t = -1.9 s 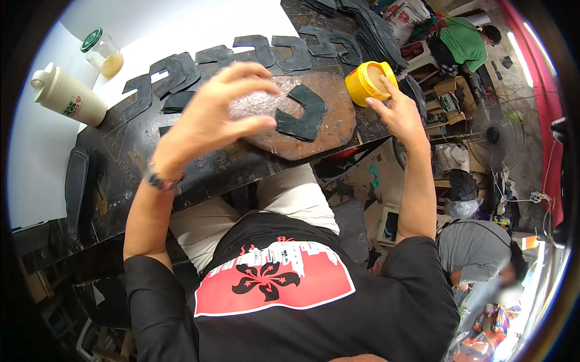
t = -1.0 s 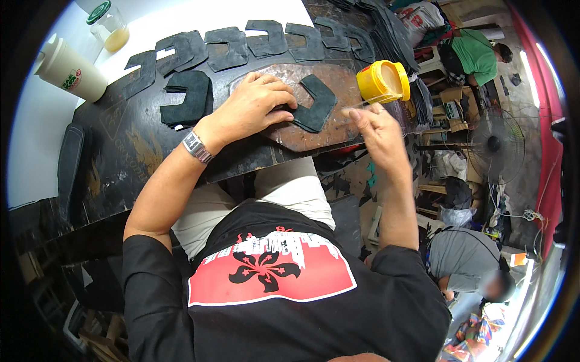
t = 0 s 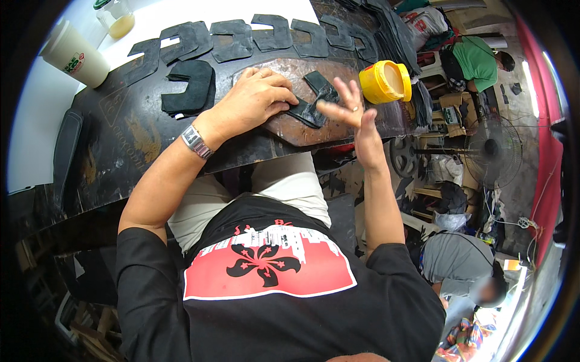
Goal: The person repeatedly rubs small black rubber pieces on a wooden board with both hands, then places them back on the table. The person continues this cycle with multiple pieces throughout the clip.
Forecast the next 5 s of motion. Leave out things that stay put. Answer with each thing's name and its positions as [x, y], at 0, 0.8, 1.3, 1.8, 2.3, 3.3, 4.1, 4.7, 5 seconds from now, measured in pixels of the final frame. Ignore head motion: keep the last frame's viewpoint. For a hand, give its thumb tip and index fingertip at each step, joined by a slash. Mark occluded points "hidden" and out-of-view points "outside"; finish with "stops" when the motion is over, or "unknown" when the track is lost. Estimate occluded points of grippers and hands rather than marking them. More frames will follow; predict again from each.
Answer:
black U-shaped rubber piece: [321, 98] [310, 113] [321, 103] [316, 107] [319, 86] [322, 101] [321, 104] [321, 99] [319, 99]
left hand: [284, 108]/[291, 101] [277, 110]/[284, 100] [282, 109]/[284, 100] [280, 105]/[286, 99] [262, 74]/[270, 69] [285, 105]/[291, 90] [281, 113]/[287, 107] [281, 105]/[284, 91] [284, 108]/[292, 96]
right hand: [367, 113]/[320, 106] [307, 103]/[312, 69] [349, 99]/[322, 84] [308, 131]/[321, 97] [275, 135]/[297, 92] [371, 107]/[362, 89] [342, 109]/[349, 93] [338, 105]/[349, 88] [337, 104]/[348, 88]

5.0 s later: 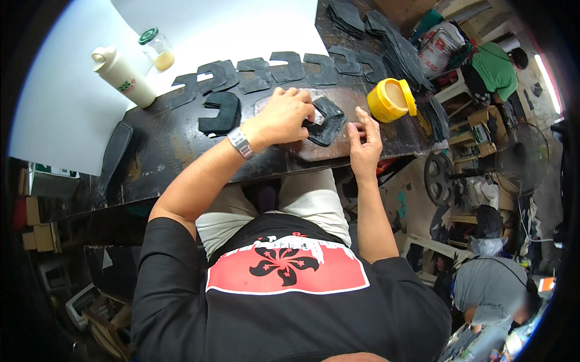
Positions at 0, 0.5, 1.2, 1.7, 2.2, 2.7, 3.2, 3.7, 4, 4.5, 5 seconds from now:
black U-shaped rubber piece: [330, 121] [329, 122] [330, 40] [348, 63] stops
left hand: [300, 131]/[307, 121] [310, 116]/[321, 102] [329, 41]/[330, 26] [342, 66]/[339, 53] [325, 95]/[324, 79] [304, 136]/[309, 121] [301, 134]/[308, 121] [300, 133]/[308, 121] [303, 133]/[309, 120] stops
right hand: [348, 126]/[356, 110] [349, 127]/[371, 105] [351, 119]/[374, 99] [350, 120]/[370, 99] [364, 113]/[346, 107] [327, 140]/[336, 115] [325, 150]/[325, 121] [366, 123]/[333, 121] [326, 128]/[336, 104] [314, 126]/[320, 97] [333, 132]/[327, 114]

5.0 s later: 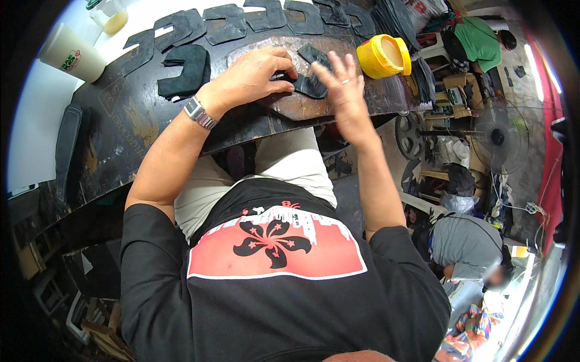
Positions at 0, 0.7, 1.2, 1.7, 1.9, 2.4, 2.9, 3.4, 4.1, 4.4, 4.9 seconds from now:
black U-shaped rubber piece: [315, 74] [318, 65] [319, 64] [319, 62] [316, 69] [318, 72] [317, 73] [315, 74] [319, 71] [320, 77] [308, 77]
left hand: [288, 88]/[289, 75] [271, 56]/[280, 48] [266, 54]/[282, 50] [271, 54]/[282, 48] [287, 69]/[290, 59] [285, 82]/[287, 66] [289, 83]/[289, 67] [288, 66]/[301, 49] [296, 51]/[305, 34] [302, 56]/[309, 41] [293, 54]/[298, 44]
right hand: [324, 88]/[313, 66] [267, 114]/[301, 67] [279, 121]/[291, 79] [274, 109]/[288, 70] [305, 108]/[301, 90] [313, 109]/[318, 80] [326, 78]/[334, 61] [311, 88]/[321, 61] [325, 98]/[328, 72] [337, 83]/[347, 59] [305, 97]/[314, 68]

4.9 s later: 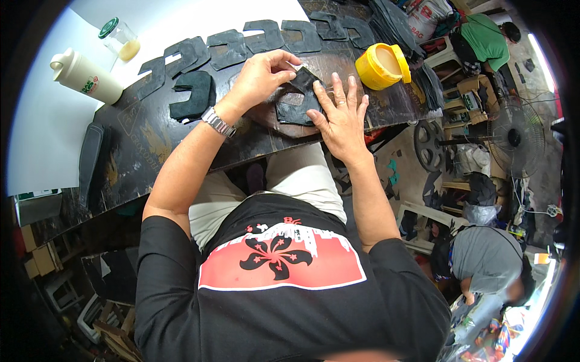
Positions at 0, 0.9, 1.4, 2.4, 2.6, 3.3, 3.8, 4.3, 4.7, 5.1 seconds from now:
black U-shaped rubber piece: [307, 94] [307, 97] [302, 98] [292, 106] [299, 101] [327, 114] [322, 110] [319, 112] [315, 106] [321, 48]
black U-shaped rubber piece: hidden hidden hidden [266, 116] [266, 116] [295, 99] [286, 92] stops
left hand: [293, 73]/[297, 63] [287, 77]/[293, 63] [279, 76]/[286, 58] [292, 73]/[295, 56] [291, 72]/[294, 56] [271, 74]/[284, 50] [268, 76]/[277, 46] [272, 68]/[274, 44] [297, 90]/[299, 62] [309, 43]/[308, 22]
right hand: [306, 114]/[315, 86] [309, 108]/[325, 63] [310, 110]/[313, 55] [304, 112]/[322, 70] [307, 109]/[339, 64] [334, 111]/[364, 73] [325, 116]/[351, 71] [324, 119]/[347, 73] [319, 121]/[337, 76] [364, 79]/[381, 62]

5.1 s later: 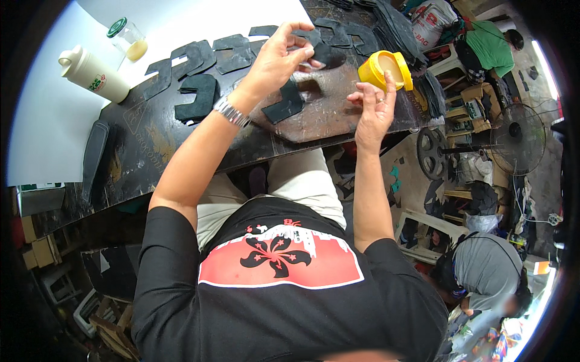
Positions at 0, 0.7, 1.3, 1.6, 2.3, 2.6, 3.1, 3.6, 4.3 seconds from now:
black U-shaped rubber piece: [324, 54] [314, 39] [308, 35] [299, 30] [289, 27] [312, 16] [312, 43] [311, 41] [299, 41]
left hand: [312, 49]/[312, 29] [299, 28]/[300, 14] [293, 24]/[297, 6] [290, 24]/[296, 6] [287, 10]/[285, 3] [301, 2]/outside [300, 28]/[301, 20] [300, 27]/[302, 20] [288, 11]/outside
right hand: [366, 86]/[384, 70] [339, 89]/[361, 67] [352, 86]/[367, 69] [343, 88]/[364, 68] [341, 90]/[361, 68] [342, 91]/[362, 69] [342, 90]/[363, 70] [335, 63]/[361, 34] [315, 48]/[328, 14]

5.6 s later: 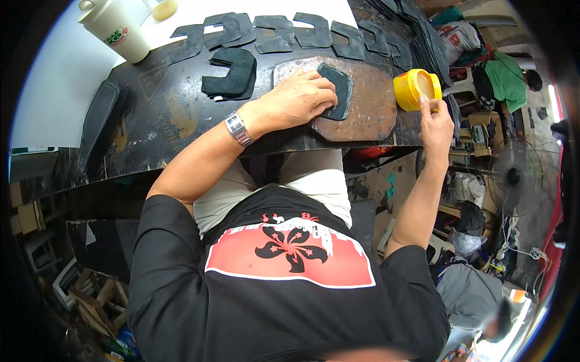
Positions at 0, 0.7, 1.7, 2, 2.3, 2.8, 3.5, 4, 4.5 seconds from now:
black U-shaped rubber piece: [341, 92] [338, 89] [328, 98] [254, 83] [251, 86] [250, 89] [254, 86] [252, 90] [251, 90]
stack of black U-shaped rubber pieces: [237, 74] [243, 68] [250, 82] [241, 93] [243, 94] [244, 95] [249, 92] [246, 96] [245, 97]
left hand: [325, 109]/[331, 102] [253, 78]/[242, 60] [243, 79]/[236, 74] [216, 83]/[212, 69] [239, 115]/[234, 93] [237, 114]/[233, 97] [235, 118]/[231, 101] [233, 122]/[228, 105] [234, 122]/[229, 105]
right hand: [421, 98]/[426, 103] [365, 99]/[374, 73] [334, 89]/[337, 41] [254, 62]/[249, 27] [249, 69]/[239, 39] [250, 69]/[234, 41] [269, 54]/[247, 28] [271, 49]/[252, 21] [275, 49]/[255, 26]

